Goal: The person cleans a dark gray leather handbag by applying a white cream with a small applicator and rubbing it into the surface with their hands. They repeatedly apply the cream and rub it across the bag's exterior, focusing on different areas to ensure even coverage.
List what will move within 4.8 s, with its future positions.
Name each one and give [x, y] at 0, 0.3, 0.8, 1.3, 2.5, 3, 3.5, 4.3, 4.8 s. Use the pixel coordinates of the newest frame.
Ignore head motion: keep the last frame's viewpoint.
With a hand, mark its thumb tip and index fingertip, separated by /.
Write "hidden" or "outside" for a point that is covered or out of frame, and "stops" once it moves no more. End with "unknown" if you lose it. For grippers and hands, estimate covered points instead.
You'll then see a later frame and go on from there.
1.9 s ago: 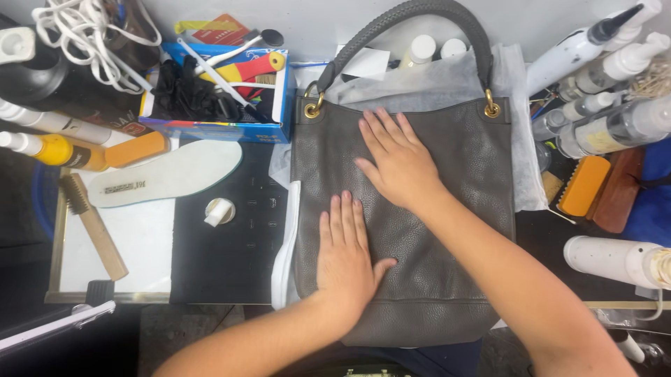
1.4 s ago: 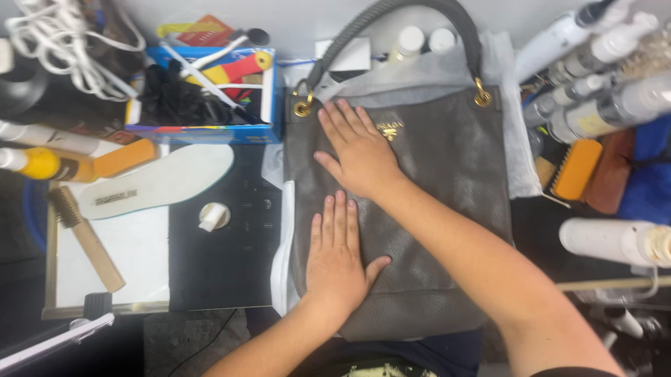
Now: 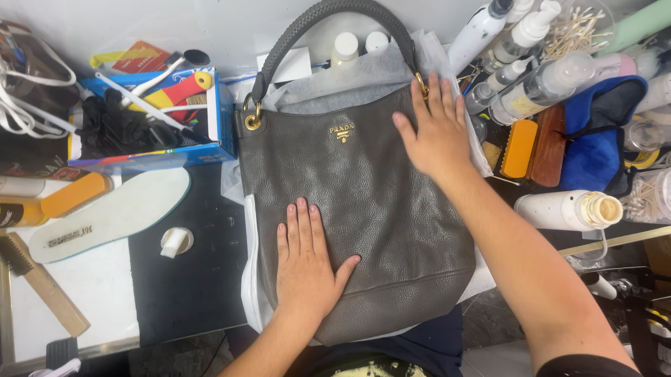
small white sponge applicator: [173, 243] [173, 243] [173, 243] [173, 243] [141, 246] [138, 250] [147, 249] stops
left hand: [358, 255]/[307, 207] [358, 256]/[307, 208] [353, 256]/[301, 208] [257, 259]/[238, 240] [127, 257]/[123, 251] [123, 261]/[113, 253] [278, 216]/[273, 200] [302, 209]/[294, 198] [299, 208]/[294, 198]
right hand: [397, 118]/[416, 82] [393, 138]/[422, 96] [385, 141]/[411, 99] [349, 163]/[358, 130] [202, 255]/[167, 241] [195, 243]/[163, 233] [460, 122]/[448, 97] [415, 125]/[433, 88] [391, 134]/[430, 97]

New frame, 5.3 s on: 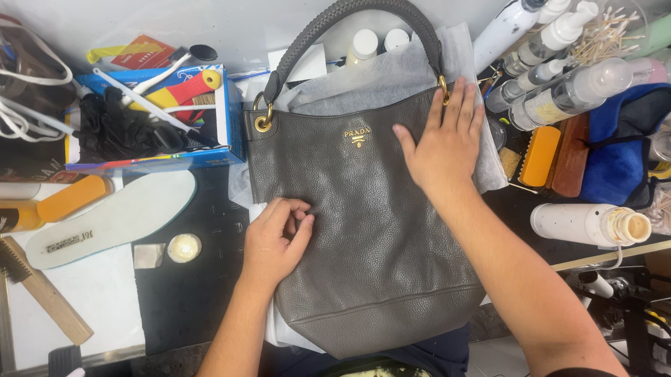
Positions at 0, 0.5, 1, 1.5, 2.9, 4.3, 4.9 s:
left hand: [311, 218]/[305, 208] [310, 219]/[306, 210] [310, 219]/[305, 210] [308, 217]/[304, 208] [165, 272]/[144, 266] [165, 272]/[146, 267] [172, 271]/[155, 264]
right hand: [398, 125]/[445, 88] [417, 132]/[461, 95] [409, 139]/[456, 99] [400, 128]/[443, 89] [207, 263]/[173, 255] [240, 220]/[209, 206] [242, 155]/[243, 113]

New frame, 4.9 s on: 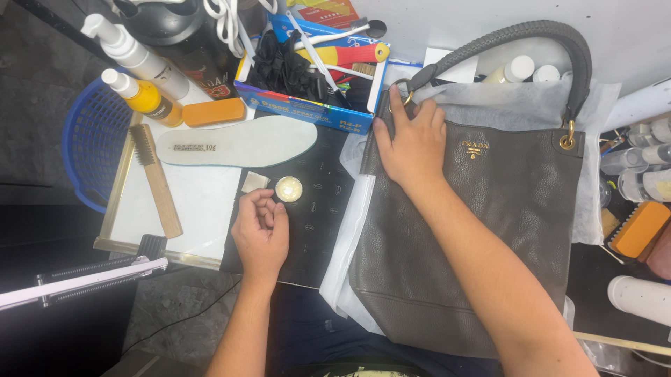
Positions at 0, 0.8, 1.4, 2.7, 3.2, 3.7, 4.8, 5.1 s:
small white sponge applicator: [255, 183] [255, 183] [255, 183] [255, 183] [255, 183] [255, 183] [255, 183] [257, 167]
left hand: [279, 205]/[270, 193] [283, 205]/[278, 197] [288, 206]/[284, 200] [303, 209]/[293, 191] [487, 232]/[474, 163] [476, 251]/[486, 193] [311, 216]/[298, 203] [277, 192]/[245, 169]
right hand: [376, 126]/[393, 88] [385, 155]/[408, 113] [380, 153]/[401, 111] [483, 242]/[494, 192] [498, 235]/[516, 190] [505, 240]/[525, 192] [461, 236]/[463, 209] [351, 195]/[346, 178]

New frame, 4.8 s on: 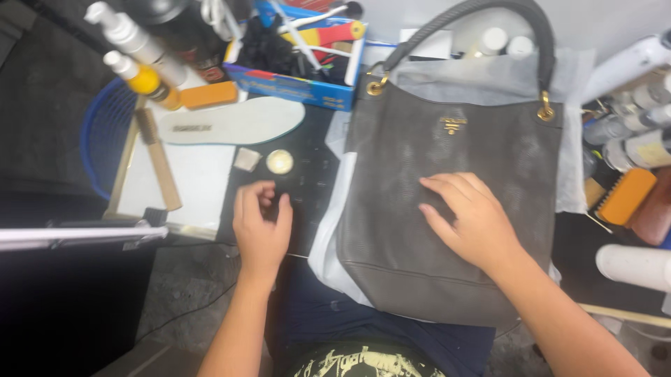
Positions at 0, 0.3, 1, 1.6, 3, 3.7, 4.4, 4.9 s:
small white sponge applicator: [246, 160] [232, 155] [248, 162] [271, 161] [413, 265] [525, 272] [518, 273] [511, 267]
left hand: [284, 198]/[271, 186] [252, 176]/[219, 154] [248, 178]/[244, 155] [273, 182]/[241, 138] [361, 227]/[358, 216] [366, 216]/[361, 211] stops
right hand: [425, 209]/[426, 183] [316, 173]/[309, 156] [260, 166]/[246, 145] [275, 171]/[266, 157] [421, 276]/[419, 259] [537, 287]/[537, 274] [522, 288]/[522, 275] [520, 278]/[514, 265]

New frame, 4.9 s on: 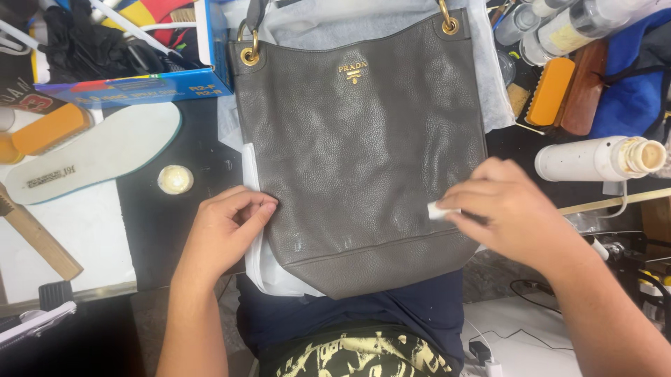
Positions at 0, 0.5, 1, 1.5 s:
right hand: [449, 221]/[441, 209] [440, 226]/[440, 205] [438, 232]/[439, 223] [449, 220]/[442, 207]

